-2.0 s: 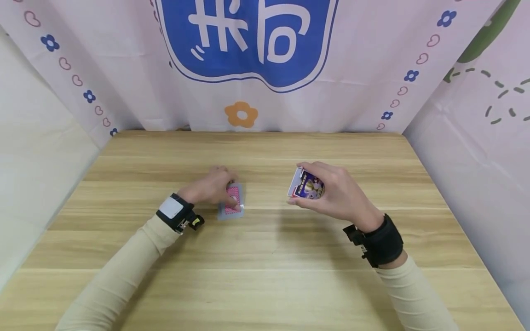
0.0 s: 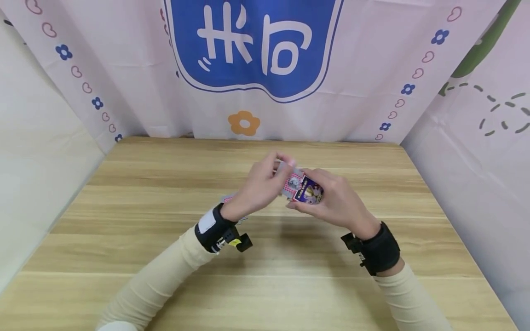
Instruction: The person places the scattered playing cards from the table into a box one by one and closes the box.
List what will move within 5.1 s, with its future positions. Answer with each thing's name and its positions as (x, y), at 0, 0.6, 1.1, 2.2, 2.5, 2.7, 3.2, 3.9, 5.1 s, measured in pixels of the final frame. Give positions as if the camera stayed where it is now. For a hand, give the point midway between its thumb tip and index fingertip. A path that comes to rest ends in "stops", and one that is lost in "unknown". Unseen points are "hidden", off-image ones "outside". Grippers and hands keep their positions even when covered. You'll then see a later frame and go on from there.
red-backed playing card: (229, 202) (229, 202) (229, 202) (229, 202) (229, 202) (235, 207) (233, 205) (262, 197) (287, 191)
left hand: (286, 165) (286, 177) (289, 184) (243, 188) (230, 199) (230, 202) (227, 204) (258, 191) (282, 181)

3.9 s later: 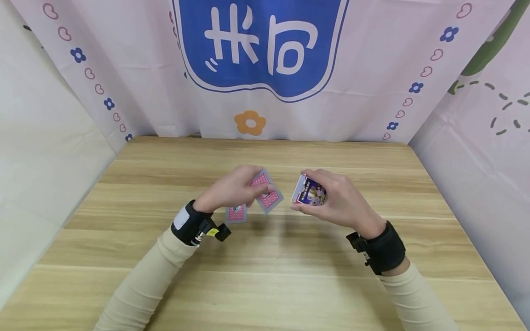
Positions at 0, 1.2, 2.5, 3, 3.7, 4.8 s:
red-backed playing card: (264, 191) (288, 185) hidden hidden hidden hidden
red-backed playing card: (236, 211) (236, 211) (236, 211) (236, 211) (242, 206) (284, 180)
left hand: (263, 189) (287, 180) (286, 187) (257, 198) (235, 207) (280, 179)

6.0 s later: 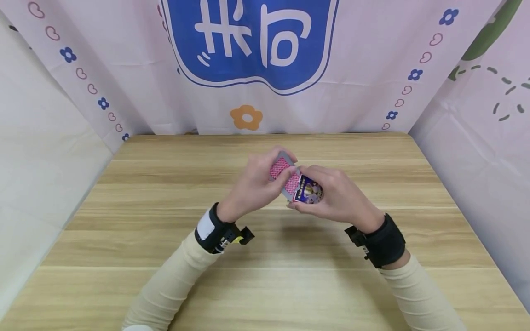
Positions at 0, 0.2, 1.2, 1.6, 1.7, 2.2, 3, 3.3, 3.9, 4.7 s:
purple playing card box: (309, 191) (312, 189) (320, 172) (324, 171) (325, 169) (327, 162) (303, 155) (306, 160) (300, 174) (302, 173)
red-backed playing card: (287, 177) (288, 174) (307, 163) hidden hidden hidden hidden hidden hidden hidden
left hand: (288, 167) (288, 163) (302, 163) (305, 168) (307, 171) (312, 174) (280, 155) (284, 155) (284, 166) (306, 181)
right hand: (286, 191) (287, 189) (300, 170) (303, 168) (304, 167) (302, 156) (313, 140) (312, 142) (303, 148) (309, 150)

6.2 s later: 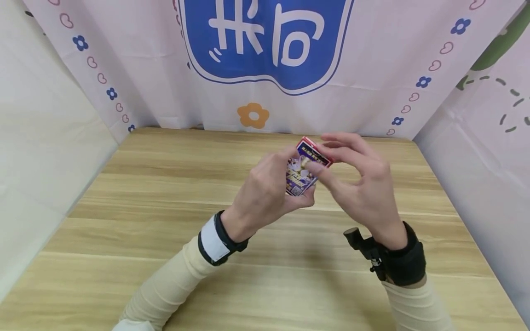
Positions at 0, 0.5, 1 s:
purple playing card box: (304, 168) (292, 175) (296, 176)
left hand: (301, 172) (286, 168) (282, 177)
right hand: (306, 163) (285, 183) (286, 180)

